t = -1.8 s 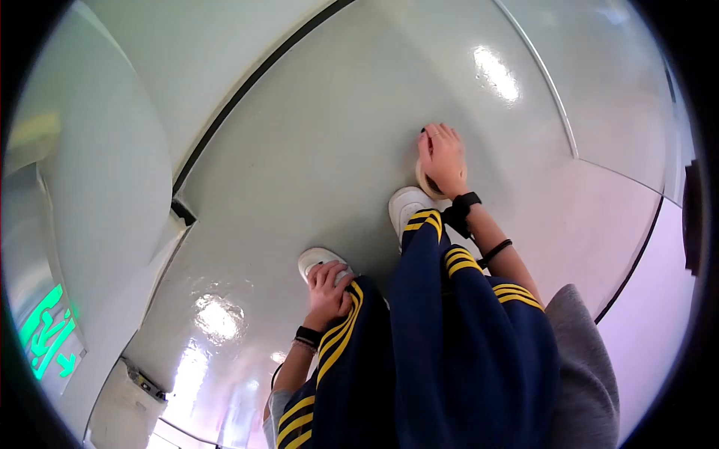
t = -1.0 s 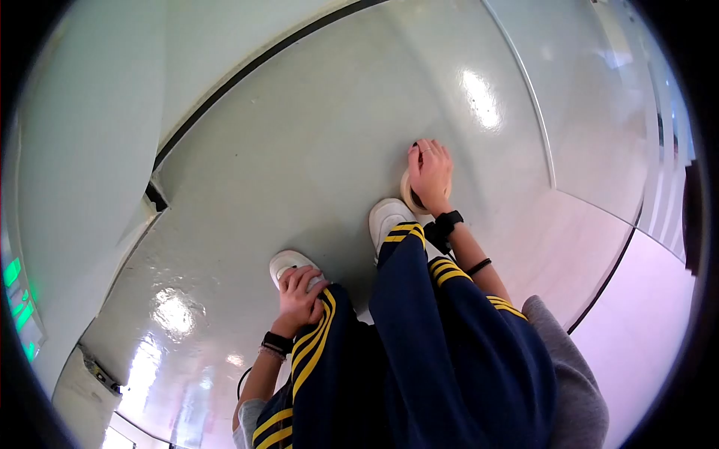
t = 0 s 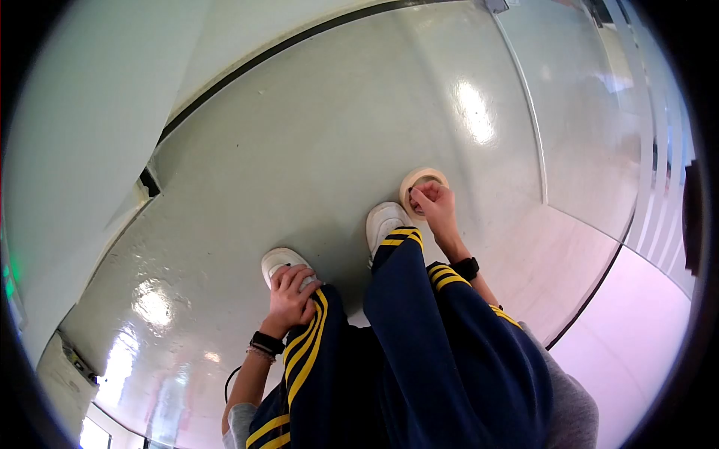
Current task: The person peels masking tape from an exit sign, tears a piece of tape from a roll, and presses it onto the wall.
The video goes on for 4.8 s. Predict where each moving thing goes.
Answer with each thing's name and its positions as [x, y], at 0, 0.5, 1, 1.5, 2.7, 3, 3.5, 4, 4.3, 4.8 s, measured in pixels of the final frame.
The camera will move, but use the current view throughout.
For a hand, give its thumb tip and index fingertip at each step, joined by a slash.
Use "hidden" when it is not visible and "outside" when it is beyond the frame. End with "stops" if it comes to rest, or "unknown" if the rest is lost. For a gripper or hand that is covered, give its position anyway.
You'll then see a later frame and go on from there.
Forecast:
roll of beige masking tape: [425, 193] [425, 193] [425, 193] [425, 193] [381, 207] [406, 238] [400, 248] [394, 251] stops
left hand: [310, 298]/[317, 281] [310, 298]/[316, 281] [310, 298]/[317, 281] [310, 297]/[317, 281] [330, 215]/[340, 188] [359, 245]/[384, 229] [381, 259]/[393, 253] [376, 236]/[378, 266] [364, 231]/[391, 263] [371, 234]/[385, 262]
right hand: [413, 187]/[413, 190] [414, 187]/[415, 193] [413, 198]/[418, 202] [424, 227]/[427, 224] [417, 197]/[400, 200] [433, 190]/[426, 211] [416, 200]/[418, 218] [404, 212]/[410, 226] [400, 211]/[408, 224] [401, 204]/[406, 221]

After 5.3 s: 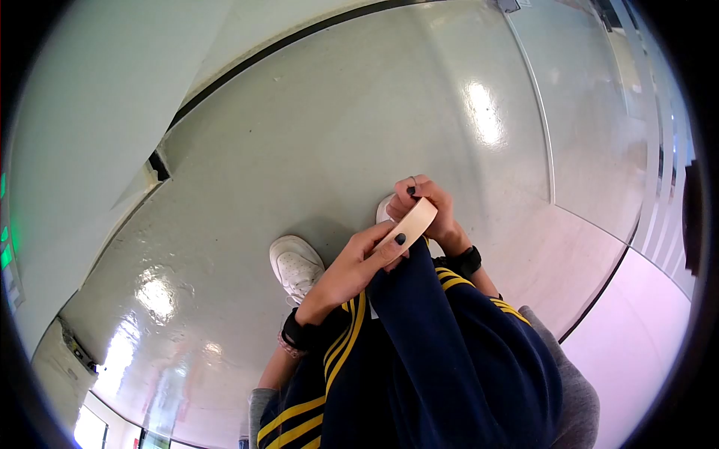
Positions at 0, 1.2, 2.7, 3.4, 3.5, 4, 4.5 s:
roll of beige masking tape: [406, 230] [393, 228] [386, 228] [380, 229] [382, 227] [382, 230] [386, 239]
left hand: [398, 228]/[404, 250] [388, 223]/[391, 248] [376, 218]/[381, 239] [352, 205]/[382, 230] [362, 211]/[386, 229] [370, 216]/[374, 241] [387, 219]/[381, 255]
right hand: [416, 185]/[419, 205] [398, 187]/[404, 209] [386, 188]/[384, 211] [387, 180]/[380, 201] [390, 177]/[384, 202] [383, 185]/[378, 210] [384, 196]/[385, 221]

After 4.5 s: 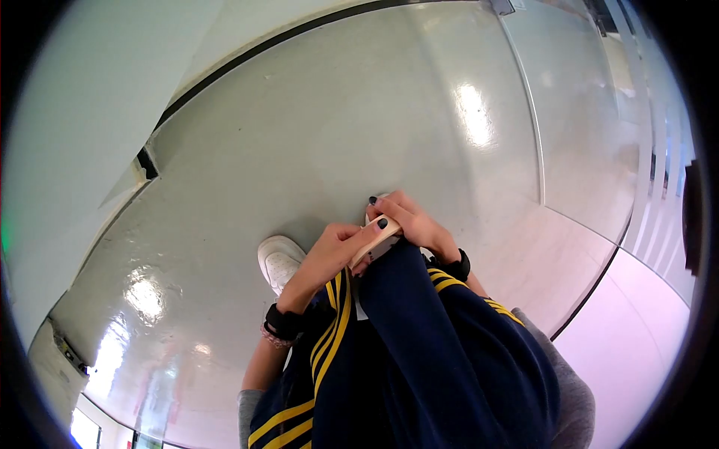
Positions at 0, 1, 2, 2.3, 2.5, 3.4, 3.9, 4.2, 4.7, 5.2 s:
roll of beige masking tape: [375, 240] [371, 229] [355, 236] [354, 246] [361, 247] [362, 245] [366, 244] [359, 228] [362, 214] [358, 221]
left hand: [377, 220]/[371, 256] [378, 216]/[375, 247] [318, 201]/[346, 241] [341, 243]/[345, 261] [356, 246]/[350, 262] [357, 237]/[353, 252] [372, 233]/[348, 256] [340, 215]/[326, 214] [342, 223]/[337, 222] [337, 225]/[330, 236]
right hand: [374, 196]/[375, 222] [374, 189]/[383, 219] [373, 196]/[365, 222] [377, 246]/[369, 252] [379, 251]/[375, 253] [373, 255]/[369, 251] [374, 264]/[363, 251] [371, 262]/[346, 225] [365, 239]/[352, 208] [362, 243]/[343, 213]

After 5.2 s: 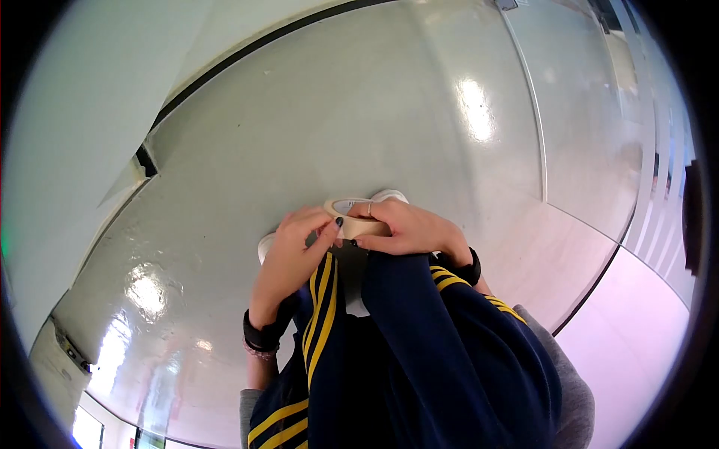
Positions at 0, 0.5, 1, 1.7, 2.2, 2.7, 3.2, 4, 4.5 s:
roll of beige masking tape: [357, 218] [351, 223] [347, 227] [341, 226] [342, 223] [356, 213] [355, 212] [349, 213] [347, 215]
left hand: [336, 222]/[329, 233] [327, 224]/[323, 234] [319, 230]/[320, 243] [316, 230]/[314, 248] [323, 229]/[310, 239] [319, 222]/[312, 207] [324, 215]/[322, 209] [316, 219]/[314, 214] [322, 222]/[312, 218]
right hand: [361, 240]/[342, 210] [354, 244]/[340, 222] [350, 247]/[337, 229] [345, 245]/[327, 218] [345, 241]/[334, 217] [357, 230]/[347, 208] [355, 231]/[348, 210] [352, 231]/[345, 209] [349, 236]/[342, 213]

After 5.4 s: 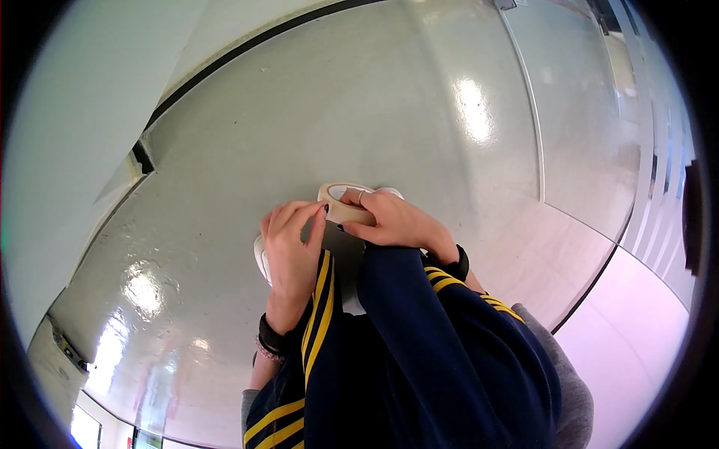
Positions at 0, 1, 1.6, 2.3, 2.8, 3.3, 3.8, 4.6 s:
roll of beige masking tape: [349, 205] [354, 217] [395, 144] [391, 151] stops
small piece of masking tape: [327, 209] [333, 213] [277, 210] [300, 204] [306, 214] [299, 201] [279, 200] [263, 198]
left hand: [321, 210]/[320, 202] [334, 226]/[336, 218] [256, 208]/[264, 196] [290, 213]/[286, 194] [301, 220]/[297, 207] [289, 212]/[286, 195] [272, 203]/[272, 198] [255, 204]/[246, 191]
right hand: [350, 224]/[341, 200] [346, 205]/[344, 215] [384, 162]/[385, 154] [378, 169]/[379, 158] stops

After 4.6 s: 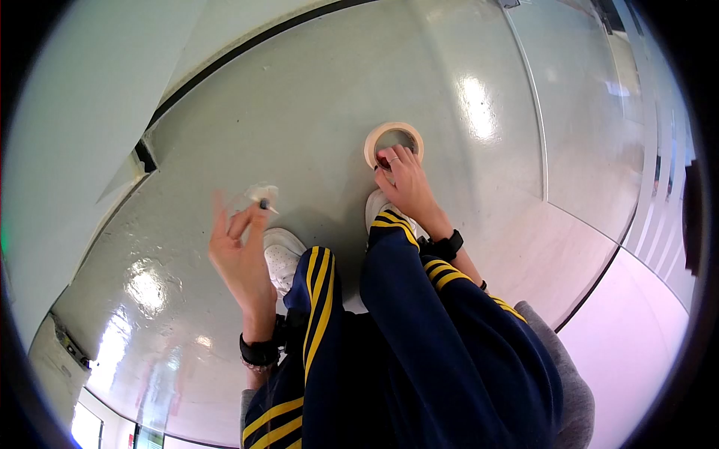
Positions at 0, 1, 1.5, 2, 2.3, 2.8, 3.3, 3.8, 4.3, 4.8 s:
small piece of masking tape: [265, 198] [268, 212] [262, 211] [283, 217] [280, 218] [279, 221] [283, 220] [273, 210] [279, 207] [262, 215]
left hand: [257, 203]/[248, 190] [280, 208]/[267, 209] [273, 201]/[277, 203] [292, 210]/[296, 224] [272, 200]/[298, 201] [285, 206]/[300, 205] [285, 203]/[297, 193] [261, 201]/[280, 191] [261, 200]/[276, 184] [246, 199]/[269, 201]

